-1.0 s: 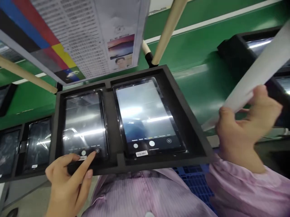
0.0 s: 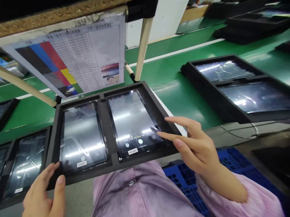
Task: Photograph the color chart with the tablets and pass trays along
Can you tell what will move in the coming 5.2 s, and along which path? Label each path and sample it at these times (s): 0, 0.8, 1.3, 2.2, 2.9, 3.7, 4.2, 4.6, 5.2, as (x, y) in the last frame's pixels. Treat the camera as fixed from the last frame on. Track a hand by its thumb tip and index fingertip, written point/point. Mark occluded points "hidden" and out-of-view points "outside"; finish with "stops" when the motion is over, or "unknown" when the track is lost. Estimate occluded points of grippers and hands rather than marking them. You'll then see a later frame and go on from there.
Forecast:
black tablet: (82, 136) (80, 135) (71, 121) (75, 126) (61, 154) (75, 144) (66, 140) stops
black tablet: (134, 122) (134, 122) (134, 122) (134, 122) (134, 122) (134, 122) (132, 124) (136, 128) (77, 136)
left hand: (59, 179)/(55, 164) (49, 148)/(62, 135) (25, 169)/(34, 148) (88, 159)/(37, 153) (43, 162)/(40, 145) (54, 148)/(56, 136) (38, 149)/(33, 134) (73, 165)/(75, 143) (82, 163)/(39, 154)
right hand: (175, 136)/(159, 135) (127, 142)/(120, 140) (101, 130)/(94, 120) (100, 131)/(94, 133) (82, 149)/(85, 88) (145, 118)/(153, 122) (148, 110)/(144, 103) (137, 121)/(147, 95) (107, 136)/(96, 131)

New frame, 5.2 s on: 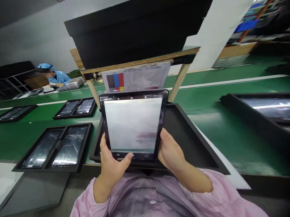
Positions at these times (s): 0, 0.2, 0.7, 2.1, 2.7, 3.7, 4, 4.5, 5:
black tablet: (134, 127) (132, 125) (133, 124) (124, 114) (122, 112) (113, 128) (112, 127) (113, 130) (112, 134)
left hand: (128, 150)/(103, 133) (130, 152)/(102, 132) (129, 154)/(102, 133) (127, 149)/(100, 126) (112, 128)/(100, 116) (123, 137)/(137, 141) (124, 137)/(139, 142) (121, 136)/(137, 141) (121, 134)/(138, 140)
right hand: (161, 128)/(146, 127) (160, 127)/(146, 129) (158, 127)/(147, 131) (149, 118)/(139, 118) (146, 107)/(133, 114) (142, 85)/(142, 85) (141, 86)/(142, 86) (139, 87)/(141, 88) (139, 88)/(142, 90)

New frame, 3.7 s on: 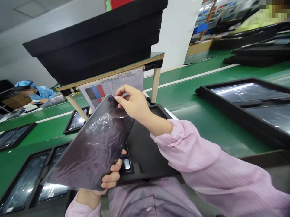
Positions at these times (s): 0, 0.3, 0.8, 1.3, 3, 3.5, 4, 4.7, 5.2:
black tablet: (93, 148) (91, 148) (92, 151) (94, 155) (100, 153) (111, 151) (120, 154) (110, 128) (112, 130)
right hand: (117, 97)/(117, 97) (115, 99)/(116, 99) (112, 101)/(115, 101) (114, 101)/(117, 102) (114, 101)/(117, 100) (119, 99)/(120, 101) (118, 107)/(125, 100) (130, 100)/(125, 102) (131, 103)/(125, 107)

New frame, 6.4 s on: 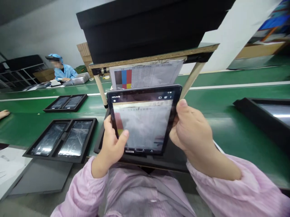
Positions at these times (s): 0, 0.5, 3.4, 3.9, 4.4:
left hand: (125, 128)/(114, 113) (111, 104)/(109, 94) (119, 105)/(118, 100) (115, 102)/(118, 101) (117, 98)/(117, 102)

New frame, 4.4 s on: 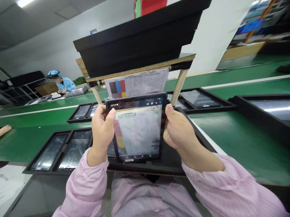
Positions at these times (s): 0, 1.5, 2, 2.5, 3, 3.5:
black tablet: (137, 128) (137, 125) (136, 127) (168, 136) (180, 136) (181, 137)
left hand: (111, 109)/(111, 112) (141, 157)/(110, 138) (110, 134)/(109, 126) (126, 130)/(122, 123) (153, 126)/(150, 122) (144, 130)/(140, 120)
right hand: (166, 104)/(160, 116) (167, 103)/(153, 110) (171, 99)/(155, 109) (206, 118)/(193, 87) (223, 98)/(208, 93) (179, 132)/(169, 130)

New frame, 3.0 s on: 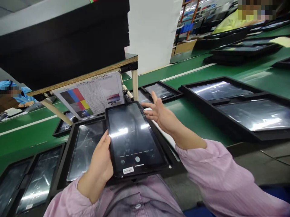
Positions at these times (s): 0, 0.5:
left hand: (110, 134)/(110, 128) (99, 142)/(97, 130)
right hand: (157, 97)/(152, 91) (134, 133)/(129, 132)

